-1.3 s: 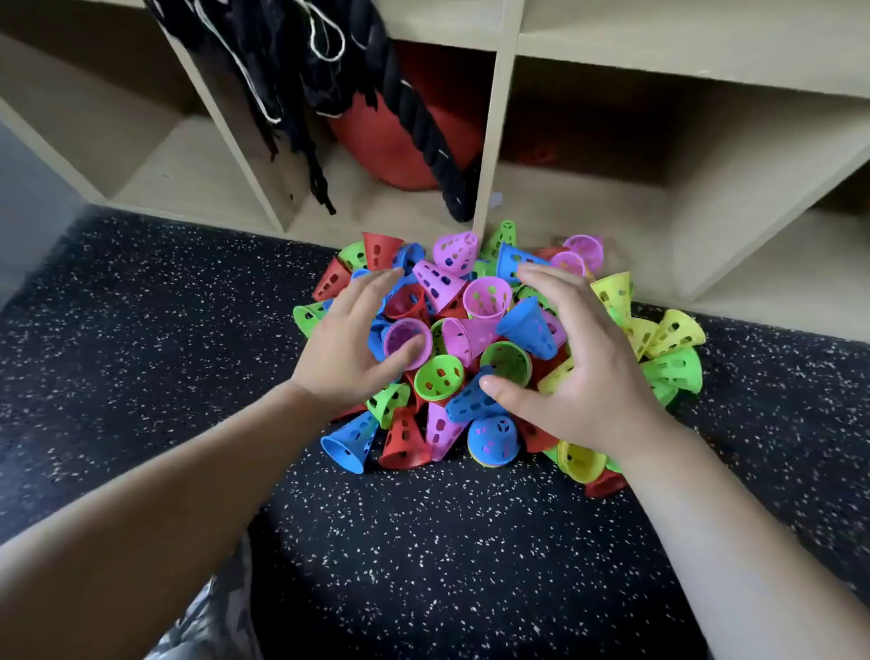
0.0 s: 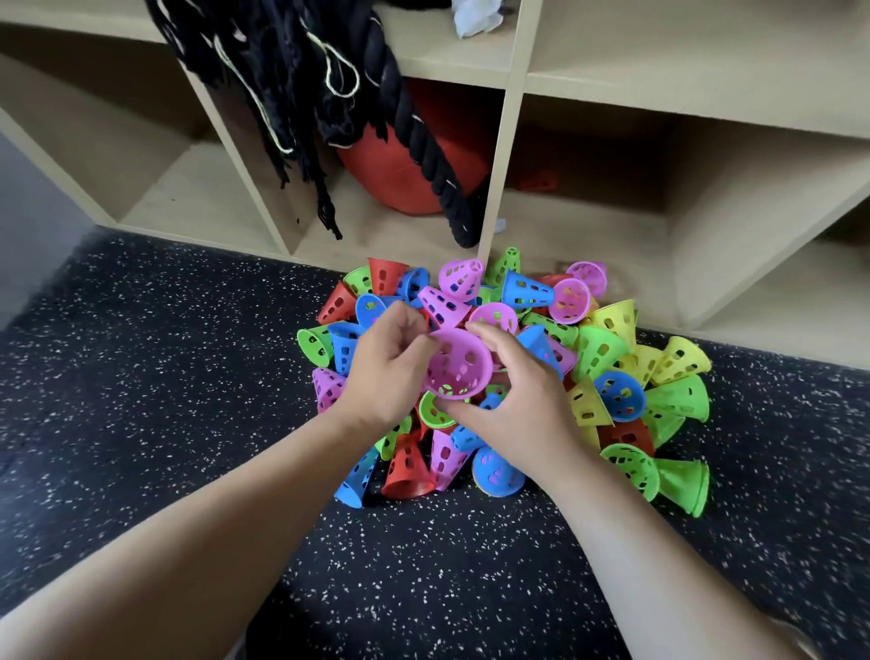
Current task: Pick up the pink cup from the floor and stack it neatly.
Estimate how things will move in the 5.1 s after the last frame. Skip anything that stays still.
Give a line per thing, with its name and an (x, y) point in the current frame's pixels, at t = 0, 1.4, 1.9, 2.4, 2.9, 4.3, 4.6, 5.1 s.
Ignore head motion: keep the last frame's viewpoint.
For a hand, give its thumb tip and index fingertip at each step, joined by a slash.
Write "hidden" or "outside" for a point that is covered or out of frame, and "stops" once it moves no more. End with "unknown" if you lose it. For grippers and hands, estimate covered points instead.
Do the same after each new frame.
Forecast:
pink perforated cup: (457, 365) (428, 340) (404, 337) (408, 322) (413, 333) (435, 344) (462, 347) (344, 345)
pink perforated cup: hidden (489, 292) (407, 334) (410, 322) (414, 331) (436, 339) hidden hidden
pink perforated cup: (492, 321) (492, 321) (492, 321) (492, 321) (492, 321) (533, 297) (463, 341) (347, 340)
left hand: (427, 337)/(422, 342) (436, 372)/(420, 333) (423, 364)/(397, 328) (423, 350)/(400, 314) (425, 360)/(404, 323) (443, 370)/(424, 337) (477, 373)/(452, 335) (364, 372)/(341, 342)
right hand: (436, 404)/(463, 325) (519, 274)/(513, 264) (515, 320)/(513, 309) (516, 323)/(516, 311) (504, 342)/(528, 333) (567, 302)/(552, 302) (523, 301)/(513, 314) (465, 351)/(462, 345)

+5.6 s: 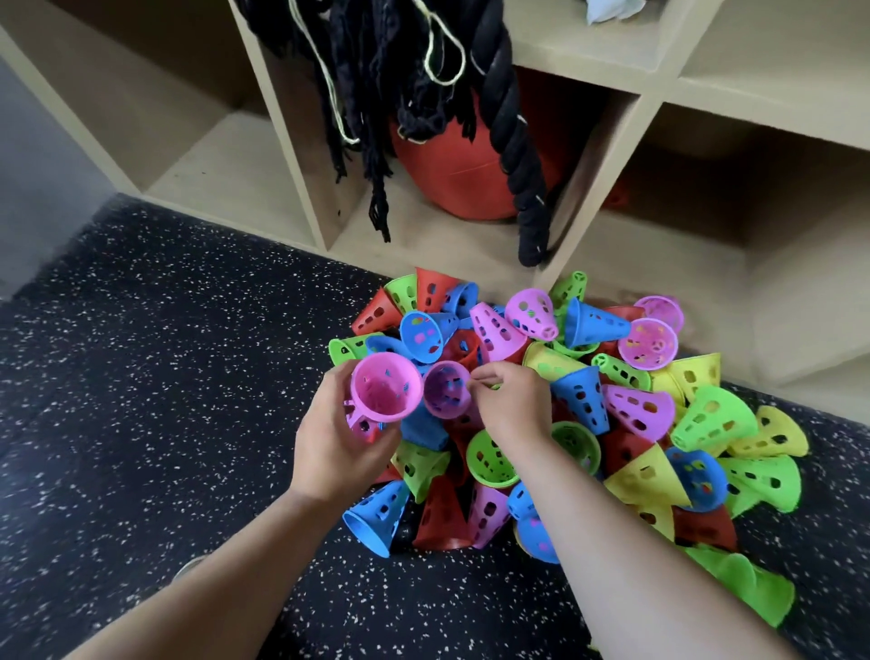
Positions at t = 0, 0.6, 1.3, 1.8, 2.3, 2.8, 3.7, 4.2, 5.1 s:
pink perforated cup: (383, 392) (413, 399) (454, 386) (446, 361) (458, 367) (472, 377) (435, 352) (500, 376) (570, 338)
pink perforated cup: (386, 385) (415, 391) hidden hidden hidden hidden hidden hidden hidden
pink perforated cup: (447, 389) (527, 388) (458, 381) (448, 354) (460, 360) hidden hidden hidden hidden
pink perforated cup: (531, 313) (531, 313) (531, 313) (537, 330) (536, 345) (497, 346) (434, 346) hidden hidden
pink perforated cup: (496, 333) (496, 333) (496, 333) (496, 333) (496, 333) (499, 335) (504, 338) (523, 363) (577, 329)
left hand: (398, 424)/(370, 366) (422, 431)/(401, 375) (471, 418)/(440, 359) (456, 393)/(431, 335) (470, 398)/(441, 342) (496, 397)/(458, 343) (444, 384)/(414, 328) (509, 404)/(484, 344) (578, 375)/(559, 309)
right hand: (473, 380)/(473, 376) (556, 374)/(555, 377) (571, 346)/(564, 347) (545, 323)/(558, 322) (550, 350)/(556, 352) (539, 363)/(543, 323) (531, 326)/(529, 315) (567, 326)/(560, 307) (677, 338)/(667, 331)

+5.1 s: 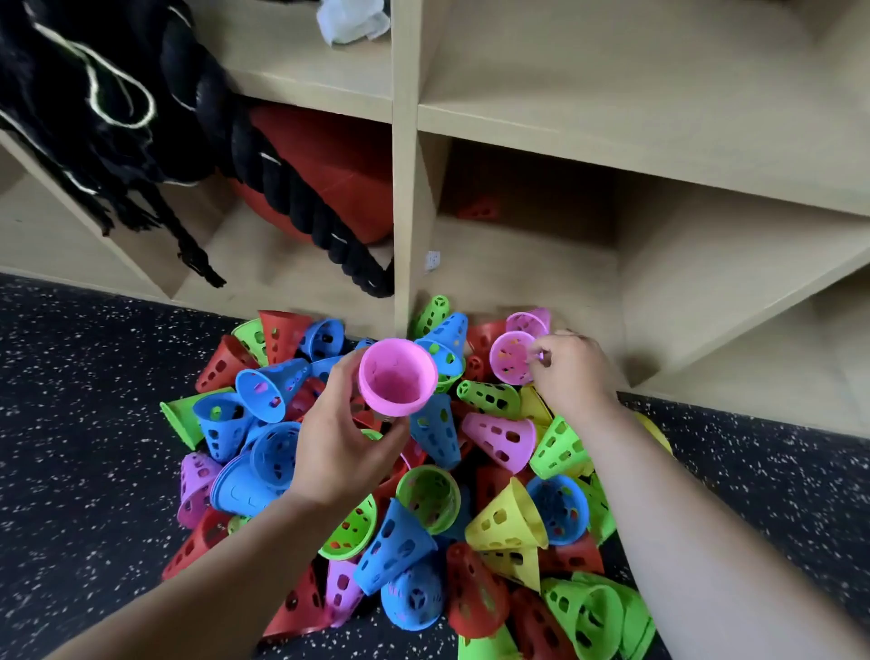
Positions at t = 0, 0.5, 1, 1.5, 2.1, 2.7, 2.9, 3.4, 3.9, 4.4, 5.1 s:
pink perforated cup: (397, 382) (451, 372) (463, 372) (436, 370) (440, 362) (429, 352) (435, 358) (457, 392) (385, 448) (355, 481) (270, 507)
pink perforated cup: (398, 374) (454, 363) (447, 361) (439, 360) hidden hidden hidden hidden hidden hidden hidden
pink perforated cup: (514, 357) (566, 321) (527, 346) (552, 343) (440, 353) (429, 345) (436, 349) hidden hidden hidden hidden
pink perforated cup: (529, 324) (529, 324) (529, 324) (529, 324) (529, 324) (541, 327) (556, 292) (457, 372) (389, 418) (364, 444) hidden
pink perforated cup: (500, 440) (500, 440) (500, 440) (500, 440) (500, 440) (500, 440) (500, 440) (500, 440) (499, 449) (528, 409) (283, 471)
yellow perforated cup: hidden (514, 333) (474, 361) (505, 361) stops
left hand: (412, 421)/(379, 354) (458, 409)/(434, 342) (486, 407)/(460, 337) (439, 409)/(420, 339) (445, 404)/(421, 333) (433, 396)/(419, 325) (438, 398)/(425, 332) (464, 435)/(426, 362) (400, 494)/(358, 420) (363, 525)/(325, 450) (285, 553)/(231, 484)
right hand: (534, 356)/(527, 350) (546, 341)/(568, 314) (519, 372)/(523, 312) (546, 353)/(558, 318) (566, 311)/(565, 297) (563, 322)/(555, 315) (583, 294)/(584, 278) (545, 347)/(541, 339) (538, 465)/(539, 485) (555, 429)/(546, 417) (349, 595)/(341, 607)

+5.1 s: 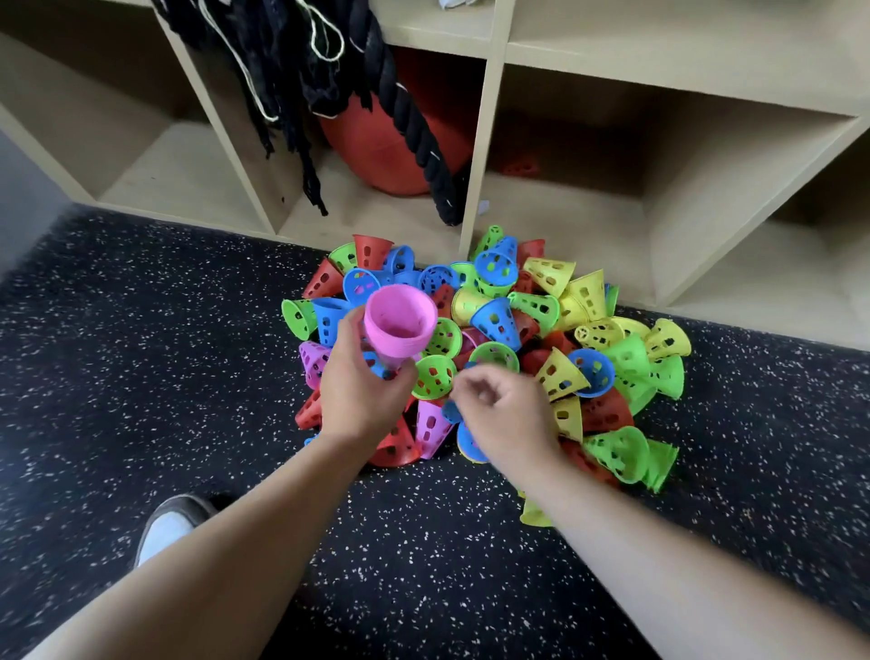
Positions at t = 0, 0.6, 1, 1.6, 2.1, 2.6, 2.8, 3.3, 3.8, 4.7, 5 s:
pink perforated cup: (400, 328) (369, 340) (369, 343) (386, 384) (386, 376) (417, 376) (419, 377) (416, 368) (424, 379) (404, 358) (411, 353)
pink perforated cup: (401, 316) (373, 329) (374, 330) hidden hidden hidden hidden hidden hidden hidden hidden
pink perforated cup: (432, 427) (436, 421) (431, 454) (442, 334) (392, 367) (428, 369) (430, 373) (428, 365) (434, 375) hidden hidden
pink perforated cup: (313, 363) (313, 363) (313, 363) (313, 363) (313, 363) (313, 363) (316, 358) (309, 351) (398, 301) (419, 358) (424, 353)
left hand: (409, 360)/(375, 310) (379, 371)/(346, 323) (377, 376)/(345, 324) (400, 419)/(369, 368) (404, 406)/(366, 355) (346, 395)/(342, 357) (308, 361)/(299, 347) (275, 341)/(279, 337) (352, 273)/(366, 270) (321, 350)/(334, 356) (352, 359)/(340, 367)
right hand: (457, 382)/(451, 389) (435, 424)/(439, 399) (438, 438)/(438, 436) (469, 351)/(473, 349) (395, 403)/(431, 342) (386, 412)/(416, 357) (388, 415)/(416, 361) (387, 406)/(414, 354) (392, 415)/(423, 363) (372, 396)/(402, 340) (381, 390)/(411, 338)

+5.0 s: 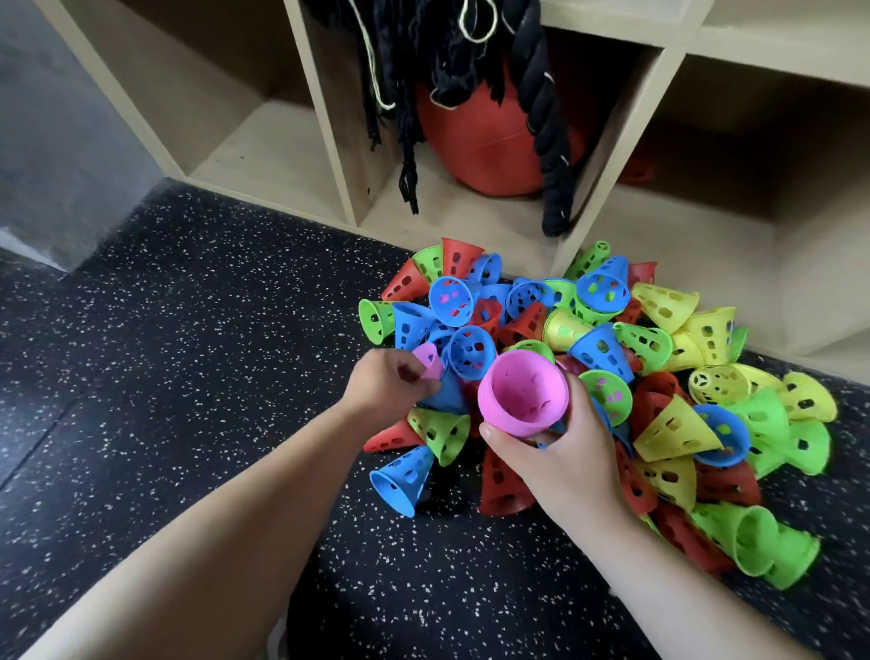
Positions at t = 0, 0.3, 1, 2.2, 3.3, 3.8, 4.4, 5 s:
pink perforated cup: (522, 396) (532, 412) (557, 428) (420, 371) (447, 384) (449, 366) (473, 378) (536, 410)
pink perforated cup: (525, 389) (536, 406) hidden hidden hidden hidden hidden hidden
pink perforated cup: (427, 361) (417, 317) (561, 421) (422, 363) hidden hidden hidden hidden
pink perforated cup: (491, 372) (491, 372) (491, 372) (491, 372) (444, 373) (447, 360) (467, 370) hidden
pink perforated cup: (570, 365) (570, 365) (570, 365) (570, 365) (570, 365) (555, 363) (616, 353) (585, 393)
left hand: (435, 379)/(422, 387) (410, 313)/(404, 333) (490, 432)/(492, 363) (436, 408)/(399, 351) (461, 425)/(426, 370) (464, 404)/(426, 350) (486, 418)/(451, 359) (556, 446)/(523, 380)
right hand: (482, 433)/(525, 379) (491, 450)/(533, 393) (509, 462)/(558, 409) (525, 382)/(518, 394) (593, 375)/(588, 367) (559, 366)/(568, 358) (651, 340)/(650, 340) (631, 361)/(636, 367)

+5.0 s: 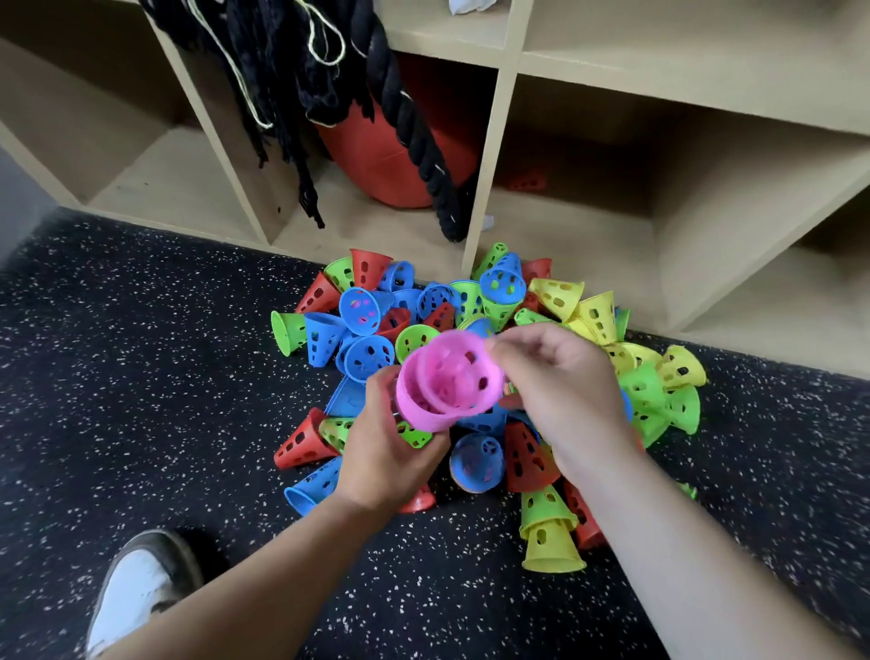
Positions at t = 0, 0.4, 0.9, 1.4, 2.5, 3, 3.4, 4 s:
pink perforated cup: (427, 397) (431, 383) (336, 336) (304, 321) (407, 356) (402, 385) (385, 386) (411, 391)
pink perforated cup: (457, 373) (432, 374) (330, 323) (298, 306) (408, 344) (409, 381) (390, 384) (414, 387)
pink cup with green cup nested inside: hidden hidden hidden hidden hidden (534, 386) (534, 386) (533, 366)
left hand: (449, 428)/(412, 370) (445, 422)/(405, 362) (363, 370)/(311, 324) (334, 352)/(281, 312) (432, 395)/(382, 345) (431, 427)/(385, 374) (409, 420)/(370, 370) (434, 428)/(394, 373)
right hand: (490, 338)/(494, 343) (477, 349)/(478, 344) (401, 247)/(390, 240) (359, 291)/(356, 283) (440, 367)/(434, 333) (574, 463)/(570, 457) (563, 429)/(555, 411) (542, 372)/(543, 368)

